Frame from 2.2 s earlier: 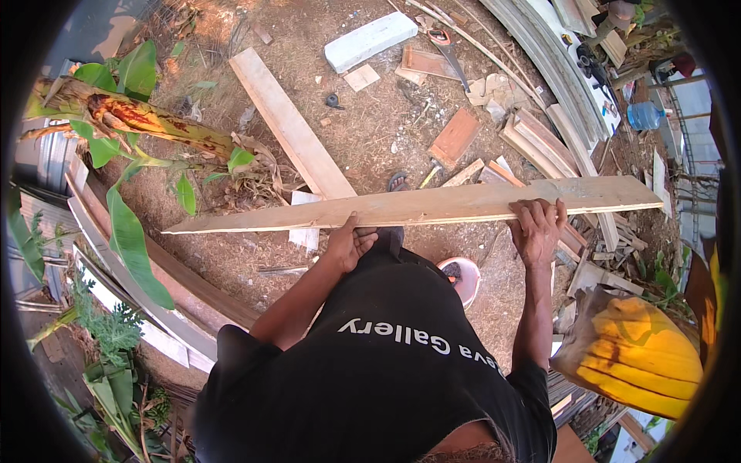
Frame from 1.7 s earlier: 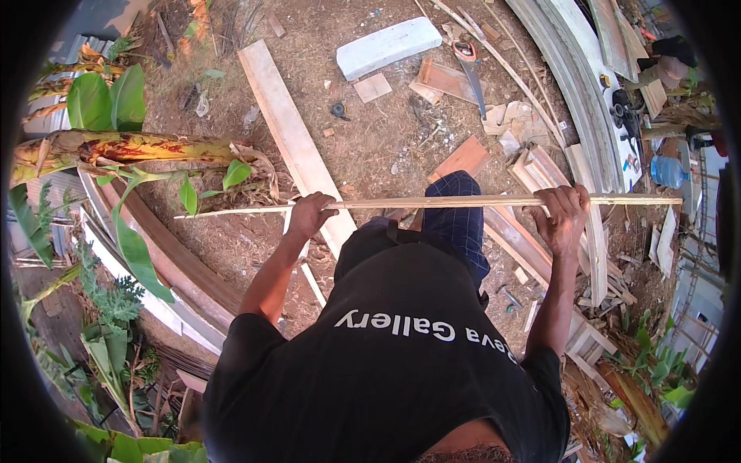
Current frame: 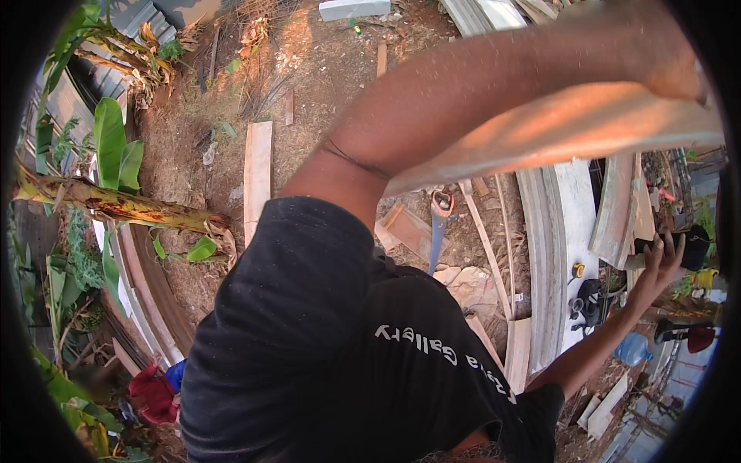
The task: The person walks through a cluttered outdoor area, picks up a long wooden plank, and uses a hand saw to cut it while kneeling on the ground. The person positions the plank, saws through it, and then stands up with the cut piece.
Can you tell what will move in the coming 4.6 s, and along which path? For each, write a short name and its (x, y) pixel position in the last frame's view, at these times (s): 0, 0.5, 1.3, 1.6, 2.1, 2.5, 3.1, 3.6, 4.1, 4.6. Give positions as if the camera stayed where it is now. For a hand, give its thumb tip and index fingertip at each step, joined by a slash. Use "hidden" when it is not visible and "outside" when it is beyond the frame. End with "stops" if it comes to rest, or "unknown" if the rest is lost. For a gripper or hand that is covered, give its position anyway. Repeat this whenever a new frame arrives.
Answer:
long wooden plank: hidden hidden (369, 46) (392, 8) outside outside outside (572, 40) (562, 38) (597, 43)
right hand: (662, 241)/(678, 234) (479, 214)/(484, 196) (410, 178)/(437, 155) (427, 189)/(446, 187) (452, 163)/(441, 161) (478, 158)/(476, 156) (453, 180)/(454, 184) (513, 114)/(512, 118) (503, 81)/(502, 81) (498, 89)/(499, 95)

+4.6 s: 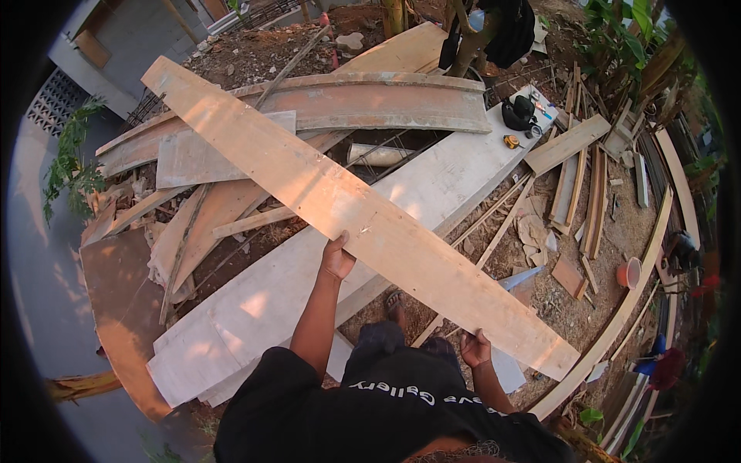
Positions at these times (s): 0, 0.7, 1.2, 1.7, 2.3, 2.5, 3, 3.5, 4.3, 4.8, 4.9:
long wooden plank: (353, 215) (468, 186) (468, 186) (468, 186) (417, 220) (419, 217) (491, 208) (453, 221) (441, 174) stops
hand saw with orange handle: (515, 280) (515, 280) (515, 280) (515, 280) (515, 281) (512, 278) (509, 317) (525, 314) (447, 261) (459, 238) (462, 235)
left hand: (344, 230)/(348, 217) (333, 330)/(328, 320) (359, 247)/(356, 240) (437, 214)/(440, 203) (450, 195)/(451, 186) (450, 197)/(452, 188) (445, 201)/(443, 194) (413, 207)/(410, 200) (416, 221)/(425, 204) (417, 222)/(425, 203) unknown
right hand: (481, 328)/(476, 321) (443, 321)/(449, 313) (463, 361)/(460, 360) (459, 314)/(460, 312) (473, 299)/(479, 301) (477, 301)/(483, 303) (498, 335)/(500, 337) (501, 346)/(501, 351) (417, 296)/(417, 303) (443, 262)/(441, 269) (446, 258)/(444, 265)

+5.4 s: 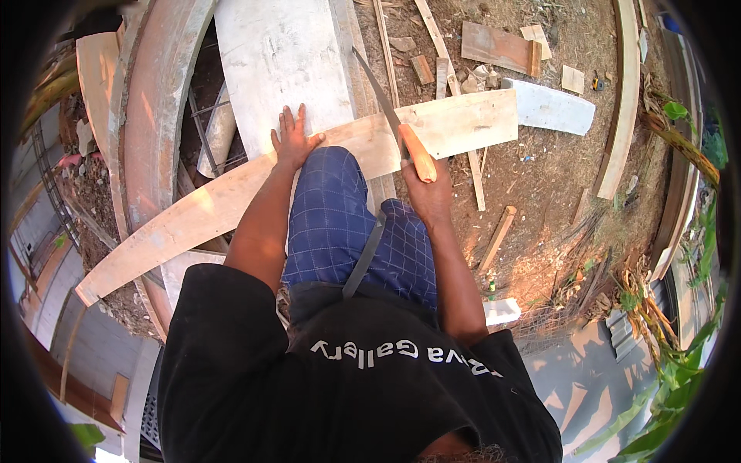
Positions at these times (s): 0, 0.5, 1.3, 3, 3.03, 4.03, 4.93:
long wooden plank: (285, 176) (291, 172) (307, 161) hidden hidden (313, 155) (308, 159)
hand saw with orange handle: (394, 120) (470, 193) (520, 224) (528, 122) (558, 75) (518, 146) (476, 195)
right hand: (409, 178)/(416, 181) (412, 201)/(419, 194) (452, 282)/(457, 277) (446, 257)/(450, 249) (437, 233)/(441, 228) (446, 277)/(450, 265) (462, 312)/(465, 299)

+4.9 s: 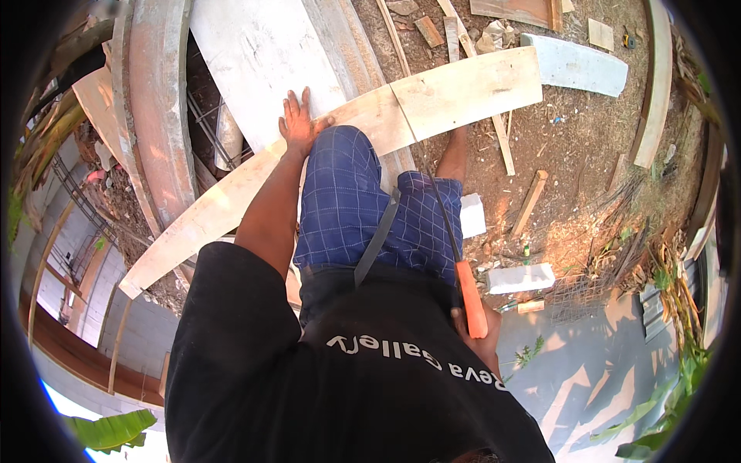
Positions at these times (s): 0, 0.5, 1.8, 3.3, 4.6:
hand saw with orange handle: (445, 216) (442, 223) (416, 119) (436, 181) (425, 153)
right hand: (454, 310)/(459, 296) (447, 308)/(454, 292) (425, 184)/(432, 180) (445, 252)/(450, 245) (433, 224)/(442, 220)

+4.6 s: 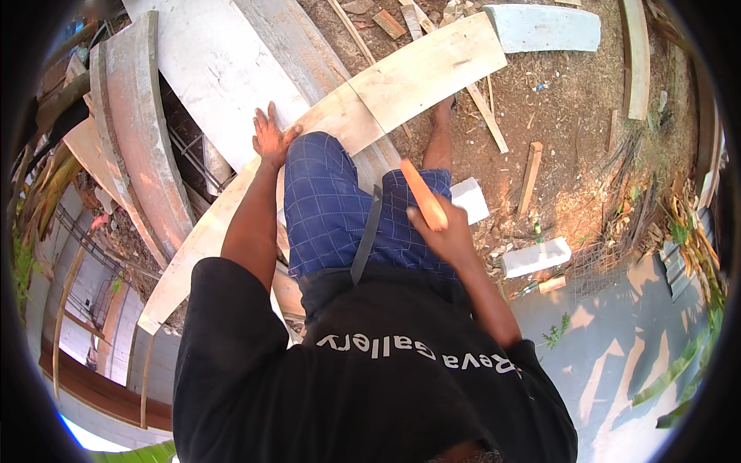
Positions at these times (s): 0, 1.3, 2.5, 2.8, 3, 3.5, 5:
hand saw with orange handle: (389, 141) (425, 200) (377, 113) (439, 230) (382, 121) (384, 123) (427, 208)
right hand: (412, 212)/(423, 206) (446, 285)/(450, 268) (396, 181)/(406, 176) (465, 324)/(469, 298) (402, 183)/(414, 181) (403, 182)/(414, 178) (446, 281)/(452, 271)

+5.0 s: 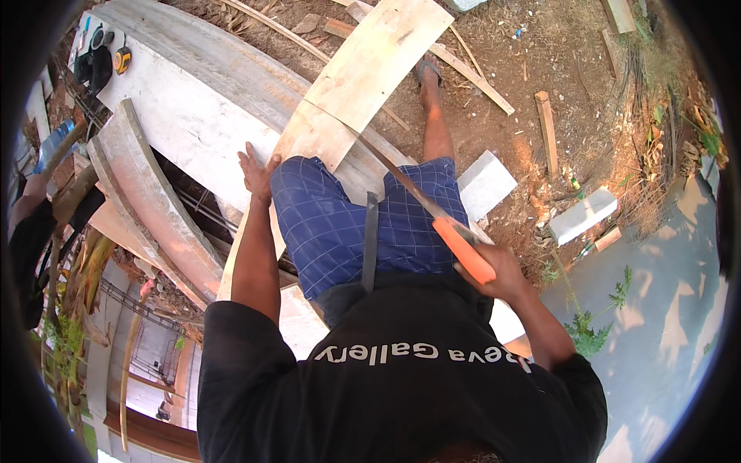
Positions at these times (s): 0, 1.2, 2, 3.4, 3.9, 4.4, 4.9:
long wooden plank: (284, 164) (274, 224) (258, 234) (274, 195) (275, 188) (277, 185) (280, 197)
hand saw with orange handle: (417, 196) (484, 119) (545, 176) (369, 168) (356, 156) (373, 172) (371, 170)
left hand: (281, 155)/(246, 143) (322, 5)/outside (246, 217)/(233, 216) (289, 152)/(268, 144) (288, 156)/(268, 149) (291, 158)/(271, 151) (295, 160)/(275, 152)
right hand: (459, 268)/(464, 256) (506, 185)/(510, 177) (560, 239)/(564, 242) (412, 228)/(421, 217) (396, 218)/(406, 208) (411, 243)/(422, 232) (420, 242)/(423, 223)

